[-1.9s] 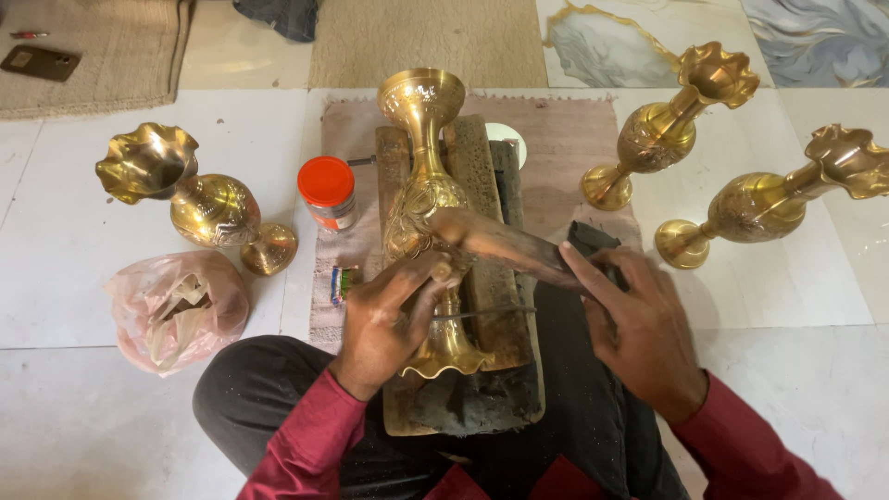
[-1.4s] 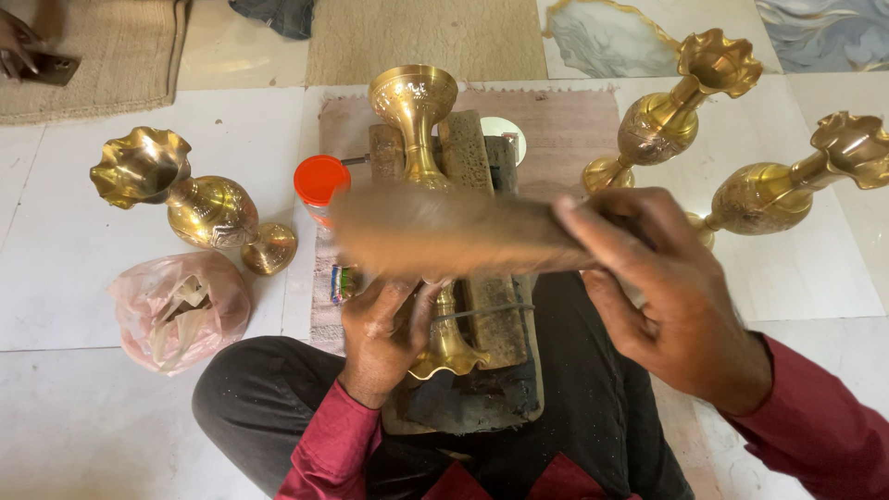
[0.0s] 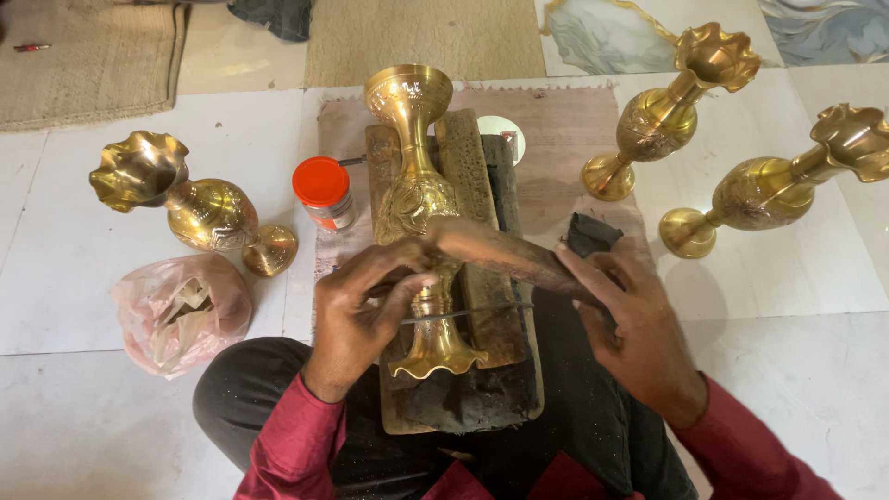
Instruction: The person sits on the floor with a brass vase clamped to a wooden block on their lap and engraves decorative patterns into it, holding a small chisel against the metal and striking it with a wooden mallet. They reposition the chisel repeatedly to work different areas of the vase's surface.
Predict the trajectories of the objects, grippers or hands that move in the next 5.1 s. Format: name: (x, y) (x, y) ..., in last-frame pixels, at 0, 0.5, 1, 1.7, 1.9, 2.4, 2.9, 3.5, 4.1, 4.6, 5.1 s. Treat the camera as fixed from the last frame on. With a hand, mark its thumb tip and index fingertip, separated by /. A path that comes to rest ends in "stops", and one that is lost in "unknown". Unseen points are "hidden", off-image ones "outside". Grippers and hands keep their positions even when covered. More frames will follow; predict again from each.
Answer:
wooden mallet stick: (517, 260) (544, 246) (591, 218) (616, 225) (595, 242) (625, 214) (607, 227) (599, 209) (551, 218) (540, 220) (528, 211)
small chisel: (428, 264) (485, 250) (488, 248) (483, 247) (481, 246) (466, 245) (452, 246) (442, 243) (432, 244) (422, 246) (416, 244)
left hand: (428, 278)/(428, 247) (477, 276)/(490, 234) (475, 271)/(496, 229) (472, 275)/(490, 228) (468, 274)/(486, 225) (460, 275)/(475, 225) (446, 276)/(459, 228) (427, 271)/(443, 224) (427, 277)/(436, 225) (417, 279)/(429, 235) (413, 277)/(414, 231)
right hand: (581, 308)/(559, 247) (572, 298)/(574, 242) (598, 290)/(617, 225) (612, 291)/(630, 226) (619, 292)/(628, 230) (622, 286)/(639, 220) (620, 286)/(623, 219) (616, 274)/(627, 197) (630, 266)/(598, 208) (621, 263)/(581, 202) (607, 249)/(565, 186)

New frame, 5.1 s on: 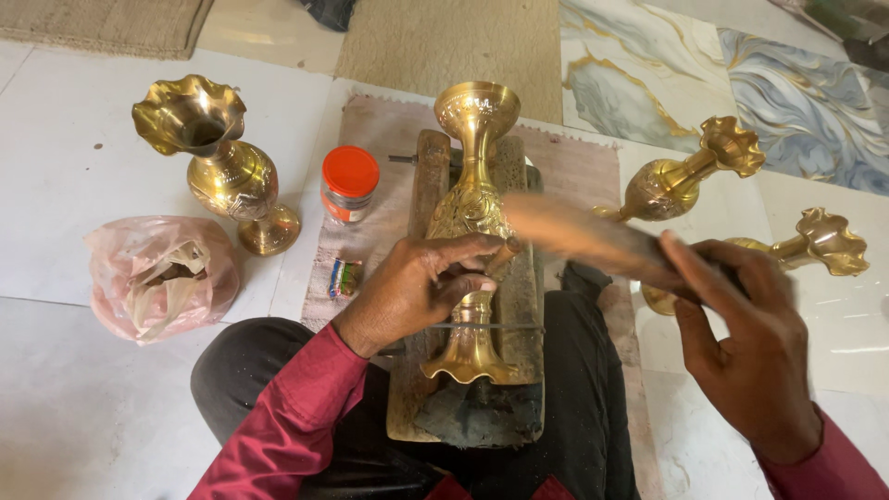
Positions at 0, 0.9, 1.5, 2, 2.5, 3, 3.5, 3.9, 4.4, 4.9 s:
wooden mallet stick: (618, 250) (583, 250) (597, 218) (562, 219) (592, 256) (606, 370) (581, 330) (586, 337) (644, 342) (692, 360)
small chisel: (497, 258) (474, 269) (460, 266) (457, 266) (447, 256) (421, 256) (578, 289) (583, 300) stops
left hand: (487, 289)/(497, 246) (465, 289)/(477, 251) (458, 290)/(463, 259) (445, 294)/(455, 272) (454, 275)/(451, 253) (450, 276)/(430, 258) (541, 283)/(594, 281) (548, 293)/(607, 294) (541, 286)/(605, 295) (534, 286)/(598, 287)
right hand: (683, 297)/(671, 235) (667, 289)/(635, 235) (642, 281)/(646, 202) (638, 284)/(630, 203) (644, 316)/(646, 251) (563, 374)/(567, 351) (583, 380)/(607, 324) (586, 379)/(616, 326) (618, 391)/(661, 363) (637, 390)/(694, 361)

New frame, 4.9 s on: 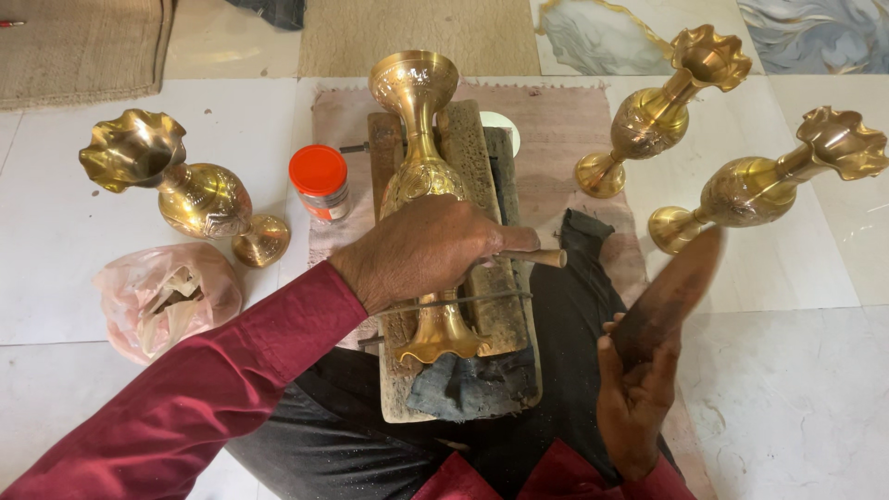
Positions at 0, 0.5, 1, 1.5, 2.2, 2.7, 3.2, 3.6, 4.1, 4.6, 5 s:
wooden mallet stick: (667, 299) (653, 304) (628, 299) (610, 290) (664, 301) (666, 292) (610, 281) (673, 284) (587, 275) (581, 276) (573, 275)
small chisel: (528, 256) (527, 256) (522, 259) (513, 256) (504, 256) (491, 257) (484, 257) (477, 259) (460, 255) (448, 259) (442, 262)
left hand: (478, 252)/(542, 241) (469, 249)/(544, 240) (471, 252)/(536, 248) (463, 250)/(525, 243) (457, 254)/(512, 241) (447, 254)/(499, 237) (440, 264)/(493, 242) (432, 264)/(486, 242) (438, 270)/(471, 240) (423, 269)/(456, 243) (415, 266)/(455, 251)
right hand: (614, 339)/(669, 299) (603, 343)/(655, 305) (603, 339)/(624, 316) (612, 343)/(644, 300) (631, 333)/(666, 302) (630, 324)/(684, 283) (636, 327)/(647, 291) (635, 323)/(690, 277) (642, 322)/(631, 281) (638, 312)/(632, 275) (636, 306)/(618, 270)

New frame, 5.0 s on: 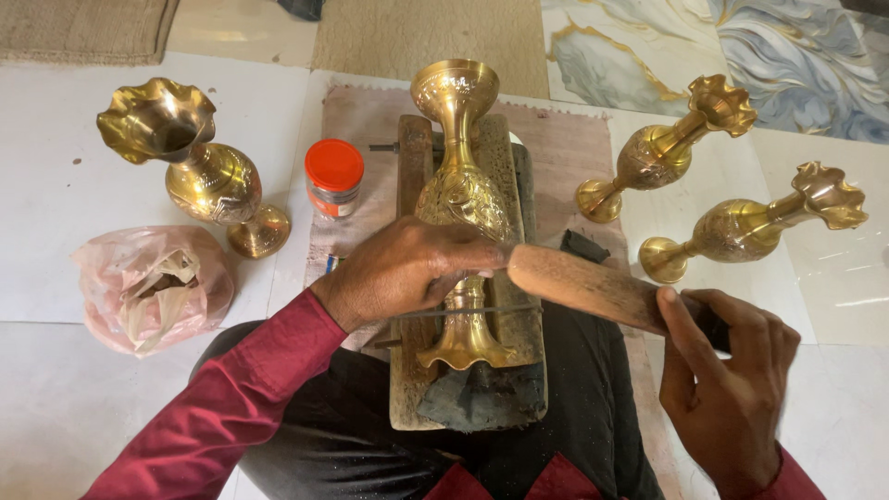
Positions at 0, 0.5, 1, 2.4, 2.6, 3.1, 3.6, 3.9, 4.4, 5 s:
wooden mallet stick: (614, 296) (616, 295) (650, 301) (655, 330) (597, 283) (473, 412) (452, 430) (581, 286) (570, 292) (606, 296)
small chisel: (492, 272) (490, 272) (485, 271) (479, 277) (436, 258) (401, 270) (377, 270) (474, 248) (539, 274) (539, 270)
left hand: (460, 273)/(510, 262) (453, 281)/(503, 258) (452, 277)/(488, 259) (433, 282)/(481, 259) (444, 258)/(462, 250) (434, 279)/(405, 254) (411, 273)/(372, 248) (479, 268)/(500, 234) (495, 275)/(556, 266) (500, 266)/(556, 260)
right hand: (670, 331)/(665, 295) (666, 323)/(678, 283) (666, 319)/(708, 274) (666, 318)/(664, 288) (640, 332)/(651, 281) (509, 371)/(513, 347) (515, 383)/(504, 349) (570, 333)/(586, 308) (589, 345)/(606, 290) (619, 350)/(659, 311)

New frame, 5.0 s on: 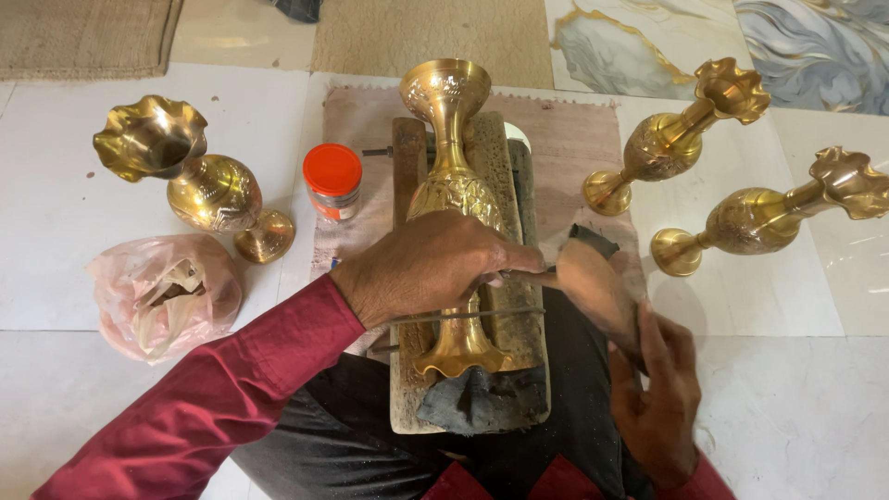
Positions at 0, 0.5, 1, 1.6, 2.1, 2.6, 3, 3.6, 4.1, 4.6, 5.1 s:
wooden mallet stick: (604, 299) (578, 295) (570, 274) (711, 323) (559, 266) (619, 229) (602, 236) (657, 214) (598, 246) (622, 248) (596, 248)
small chisel: (528, 276) (497, 276) (484, 279) (477, 277) (458, 259) (479, 257) (479, 254) (481, 253) (477, 256) (483, 257) (469, 260)
left hand: (489, 273)/(546, 266) (463, 291)/(514, 269) (439, 291)/(492, 268) (429, 289)/(477, 263) (459, 278)/(469, 248) (465, 281)/(484, 238) (472, 281)/(483, 239) (476, 281)/(488, 241) (474, 278)/(484, 241) (469, 281)/(486, 242) (461, 278)/(477, 249)
right hand: (619, 354)/(658, 314) (605, 353)/(611, 297) (627, 325)/(620, 272) (643, 313)/(649, 287) (596, 321)/(591, 263) (640, 289)/(657, 215) (655, 270)/(653, 212) (662, 280)/(668, 214) (654, 283)/(668, 229) (658, 285)/(682, 226) (657, 297)/(646, 246)

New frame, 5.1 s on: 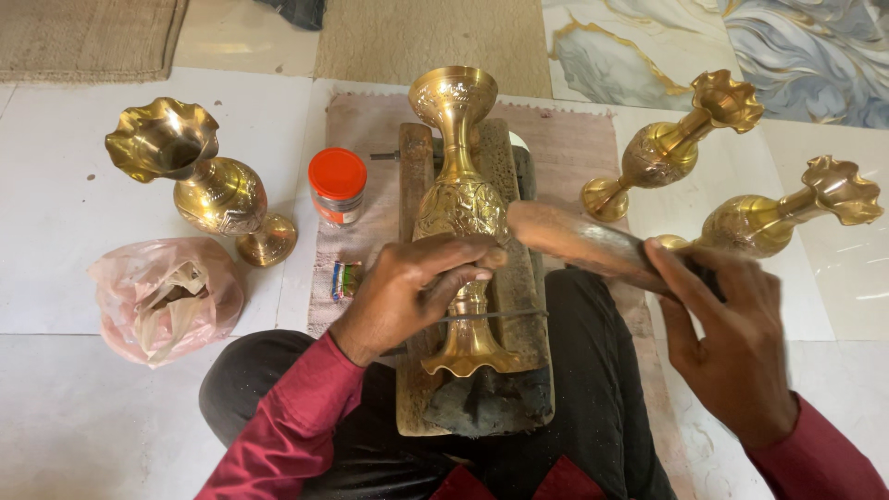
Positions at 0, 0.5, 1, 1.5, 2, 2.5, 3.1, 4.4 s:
wooden mallet stick: (604, 250) (568, 227) (542, 230) (553, 208) (554, 227) (553, 243) (530, 304) (564, 268)
small chisel: (482, 261) (452, 264) (451, 263) (450, 263) (448, 270) (377, 260) (384, 278) (506, 275)
left hand: (474, 279)/(490, 250) (466, 282)/(456, 256) (466, 280)/(457, 264) (463, 279)/(458, 261) (462, 280)/(458, 262) (410, 267)/(382, 242) (408, 278)/(373, 257) (473, 295)/(521, 263)
right hand: (663, 298)/(654, 248) (649, 261)/(607, 214) (648, 251)/(598, 193) (660, 247)/(616, 190) (676, 252)/(607, 213) (614, 292)/(600, 231) (494, 369)/(505, 339) (597, 321)/(600, 258)

